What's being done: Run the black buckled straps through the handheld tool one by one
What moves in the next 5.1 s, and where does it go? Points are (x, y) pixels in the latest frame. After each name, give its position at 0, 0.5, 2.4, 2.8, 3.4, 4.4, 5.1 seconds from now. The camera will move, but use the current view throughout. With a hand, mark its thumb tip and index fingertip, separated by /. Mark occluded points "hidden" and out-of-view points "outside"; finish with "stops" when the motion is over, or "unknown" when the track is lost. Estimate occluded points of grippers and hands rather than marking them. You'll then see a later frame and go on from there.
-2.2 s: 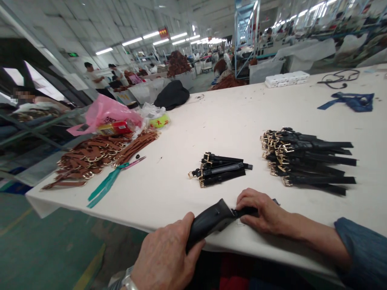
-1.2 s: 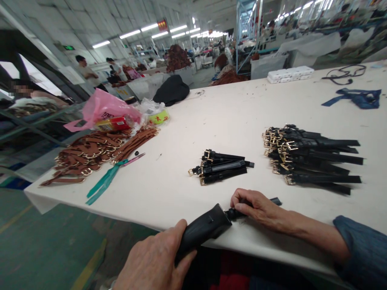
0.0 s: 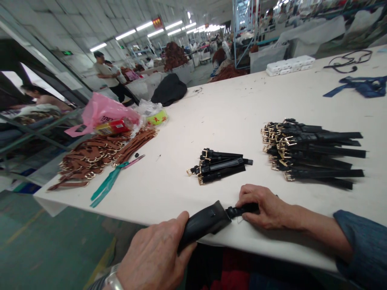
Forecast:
black handheld electric trimmer: (204, 222) (199, 222) (228, 220) (222, 228) (197, 227) (208, 214) (206, 242)
black strap with gold buckle: (248, 209) (247, 208) (249, 202) (249, 205) (248, 207) (249, 206) (254, 220)
left hand: (190, 240)/(190, 229) (186, 239)/(184, 232) (208, 242)/(211, 228) (201, 255)/(207, 242) (186, 242)/(184, 235) (196, 233)/(191, 228) (193, 267)/(192, 253)
right hand: (249, 214)/(239, 212) (249, 213)/(238, 211) (251, 207)/(238, 194) (251, 210)/(238, 194) (251, 209)/(239, 197) (246, 211)/(241, 209) (254, 229)/(249, 235)

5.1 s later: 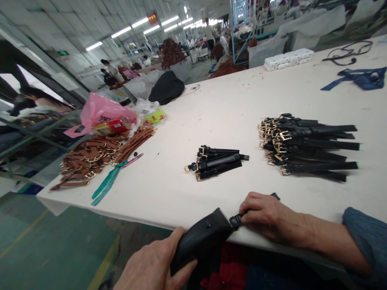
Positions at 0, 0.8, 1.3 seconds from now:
black handheld electric trimmer: (203, 236) (218, 220) (209, 236)
left hand: (190, 259)/(189, 246) (206, 239)/(203, 227) (196, 256)/(194, 244)
right hand: (249, 223)/(245, 228) (251, 224)/(245, 215) (251, 224)/(245, 217)

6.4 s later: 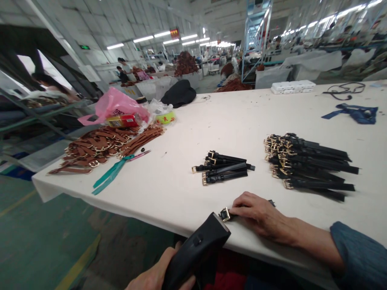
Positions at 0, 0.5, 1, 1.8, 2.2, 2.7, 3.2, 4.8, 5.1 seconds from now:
black handheld electric trimmer: hidden hidden (209, 223) (215, 222) (215, 219) (220, 213) (217, 211) hidden (211, 233)
black strap with gold buckle: (246, 210) (249, 210) (249, 214) (252, 214) (252, 213) (254, 213) (252, 211) (251, 215) (254, 213)
right hand: (244, 218)/(228, 216) (245, 222)/(223, 219) (248, 220)/(239, 213) (252, 221)/(246, 214) (251, 223)/(249, 211) (250, 222)/(249, 211) (252, 217)/(249, 213) (256, 223)/(248, 224) (247, 225)/(242, 222)

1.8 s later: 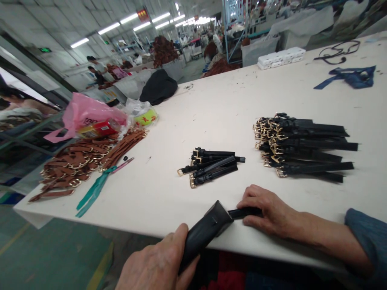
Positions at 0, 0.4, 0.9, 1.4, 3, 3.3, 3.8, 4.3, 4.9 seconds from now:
black handheld electric trimmer: (206, 230) (204, 228) (209, 221) (206, 218) hidden (202, 244) (201, 247) stops
left hand: (189, 252)/(188, 243) (189, 252)/(188, 242) (197, 242)/(193, 236) (194, 241)/(190, 233) unknown
right hand: (247, 220)/(239, 213) (246, 222)/(243, 209) (244, 222)/(243, 209) (246, 216)/(243, 211) (250, 222)/(241, 226) (240, 228)/(235, 224) (234, 220)/(237, 223) (232, 210)/(235, 214) (241, 218)/(234, 215)

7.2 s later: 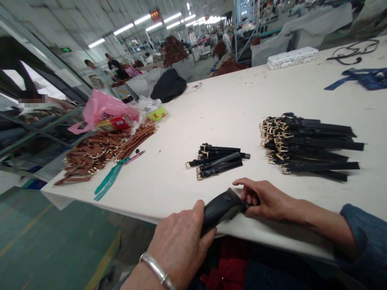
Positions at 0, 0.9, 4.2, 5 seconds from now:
black handheld electric trimmer: (221, 209) (209, 221) (201, 223) (208, 218)
black strap with gold buckle: (252, 202) (251, 204) (220, 161) (220, 161)
left hand: (209, 225)/(203, 219) (196, 235)/(190, 229) (190, 243)/(190, 233) (194, 240)/(190, 226)
right hand: (249, 212)/(232, 187) (250, 214)/(234, 193) (241, 206)/(235, 200) (248, 208)/(234, 191)

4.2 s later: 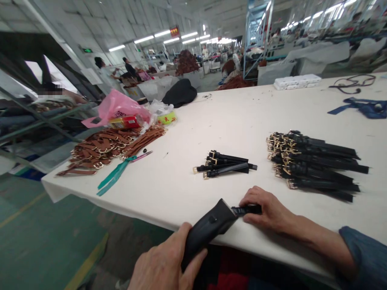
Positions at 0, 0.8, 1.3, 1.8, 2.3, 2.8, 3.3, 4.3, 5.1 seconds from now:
black handheld electric trimmer: (208, 228) (214, 224) (225, 216) (225, 212) (227, 213) (230, 216) (208, 221) (185, 223) (206, 229)
black strap with gold buckle: (250, 209) (252, 210) (255, 210) (255, 209) (255, 209) (254, 208) (252, 211) (242, 208) (247, 214)
left hand: (197, 247)/(196, 238) (201, 244)/(196, 231) (211, 232)/(209, 225) (213, 227)/(207, 220) (216, 228)/(210, 220) (218, 232)/(213, 225) (198, 236)/(191, 229) (175, 247)/(166, 243) (193, 247)/(191, 236)
right hand: (247, 216)/(241, 210) (254, 219)/(241, 200) (255, 218)/(239, 192) (253, 216)/(241, 194) (253, 217)/(242, 197) (252, 216)/(242, 199) (255, 217)/(243, 202) (238, 213)/(231, 217) (238, 222)/(238, 225)

